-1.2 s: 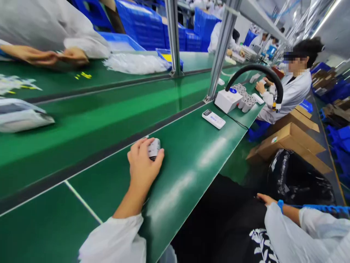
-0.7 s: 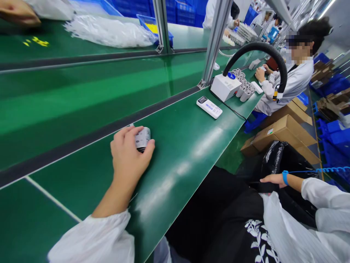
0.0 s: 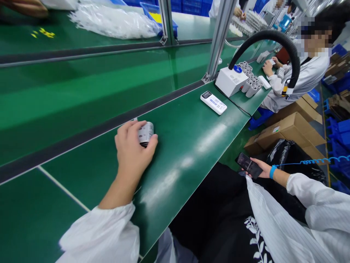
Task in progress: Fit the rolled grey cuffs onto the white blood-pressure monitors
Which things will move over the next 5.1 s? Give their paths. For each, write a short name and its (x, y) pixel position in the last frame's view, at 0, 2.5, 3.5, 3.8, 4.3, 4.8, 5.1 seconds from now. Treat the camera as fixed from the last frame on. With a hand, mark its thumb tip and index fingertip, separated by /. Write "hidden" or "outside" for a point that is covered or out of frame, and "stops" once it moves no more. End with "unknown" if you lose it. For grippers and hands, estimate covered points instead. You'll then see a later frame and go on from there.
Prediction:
rolled grey cuff: (145, 132) (149, 129) (176, 68) (186, 61) (178, 68) (141, 66) (117, 115)
white blood-pressure monitor: (220, 62) (220, 62) (220, 62) (196, 64) (170, 65) (120, 51) (94, 110)
left hand: (155, 135)/(151, 121) (159, 135)/(148, 119) (143, 131)/(120, 116) (139, 134)/(128, 121) (132, 134)/(130, 124) (138, 129)/(109, 118) (144, 128)/(77, 116)
right hand: (249, 159)/(244, 165) (235, 163)/(237, 166) (166, 68)/(174, 60) (182, 67)/(191, 58) (174, 74)/(180, 64) (134, 75)/(134, 60) (109, 127)/(101, 121)

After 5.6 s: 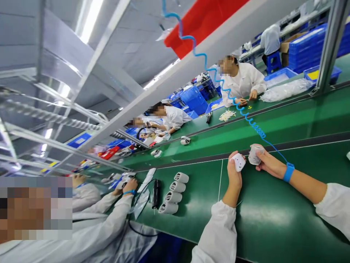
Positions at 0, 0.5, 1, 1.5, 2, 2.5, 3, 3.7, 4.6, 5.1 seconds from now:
rolled grey cuff: (255, 154) (256, 156) (252, 158) (253, 160) (252, 161) (251, 161) (251, 160) (250, 162) (255, 166) (236, 156)
white blood-pressure monitor: (238, 161) (242, 161) (243, 161) (243, 163) (244, 163) (245, 162) (245, 159) (246, 157) (249, 160) (241, 158)
left hand: (231, 158)/(236, 152) (236, 157)/(240, 152) (237, 158)/(242, 153) (236, 159)/(243, 153) (237, 160)/(243, 153) (238, 163)/(240, 152) (245, 158)/(245, 154) (248, 161)/(247, 158) (252, 166)/(252, 160) (241, 160)/(236, 151)
right hand: (253, 152)/(250, 147) (256, 156)/(251, 145) (251, 161)/(247, 146) (252, 161)/(249, 155) (250, 165)/(249, 156) (248, 167)/(249, 156) (249, 165)/(245, 154) (254, 152)/(248, 150) (254, 165)/(248, 158) (247, 163)/(246, 160)

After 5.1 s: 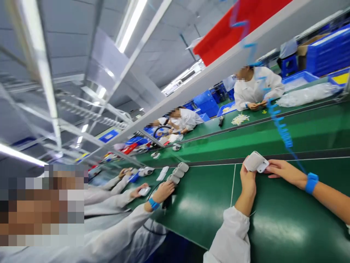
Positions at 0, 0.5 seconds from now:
rolled grey cuff: (253, 161) (267, 136)
white blood-pressure monitor: (261, 164) (264, 131)
right hand: (265, 170)/(264, 167) (268, 129)/(267, 128)

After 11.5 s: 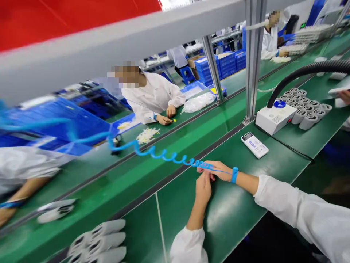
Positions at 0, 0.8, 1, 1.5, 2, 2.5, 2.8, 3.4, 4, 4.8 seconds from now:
white power bank with blue lettering: (254, 145) (254, 145) (254, 145) (254, 145) (252, 146) (223, 163) (217, 171) (215, 173) (211, 178) (211, 182)
left hand: (209, 172)/(214, 180) (202, 186)/(201, 192) (203, 186)/(202, 192) (206, 181)/(206, 183) (212, 182)/(216, 183) (219, 176)/(213, 163) (223, 178)/(214, 162) (226, 182)/(210, 163) (203, 172)/(213, 164) (200, 168)/(212, 165)
right hand: (201, 171)/(198, 172) (196, 179)/(197, 178) (197, 176)/(198, 178) (208, 157)/(203, 157) (242, 144)/(246, 132) (217, 156)/(212, 145) (214, 155)/(207, 153) (211, 162)/(208, 151) (208, 176)/(203, 159) (209, 176)/(202, 163)

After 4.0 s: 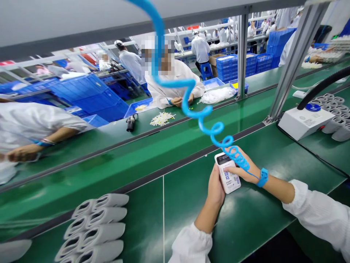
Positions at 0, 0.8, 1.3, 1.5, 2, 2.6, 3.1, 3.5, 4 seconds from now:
left hand: (218, 163)/(227, 158) (215, 159)/(227, 158) (215, 160)/(226, 160) (215, 160)/(227, 160) (219, 166)/(229, 163) (233, 176)/(227, 160) (230, 175)/(221, 158) (238, 182)/(225, 160) (232, 174)/(223, 160)
right hand: (224, 169)/(220, 150) (225, 169)/(219, 153) (224, 169)/(219, 155) (224, 169)/(219, 154) (226, 164)/(221, 154) (228, 181)/(219, 157) (227, 184)/(220, 157) (240, 155)/(226, 148) (235, 146)/(219, 157)

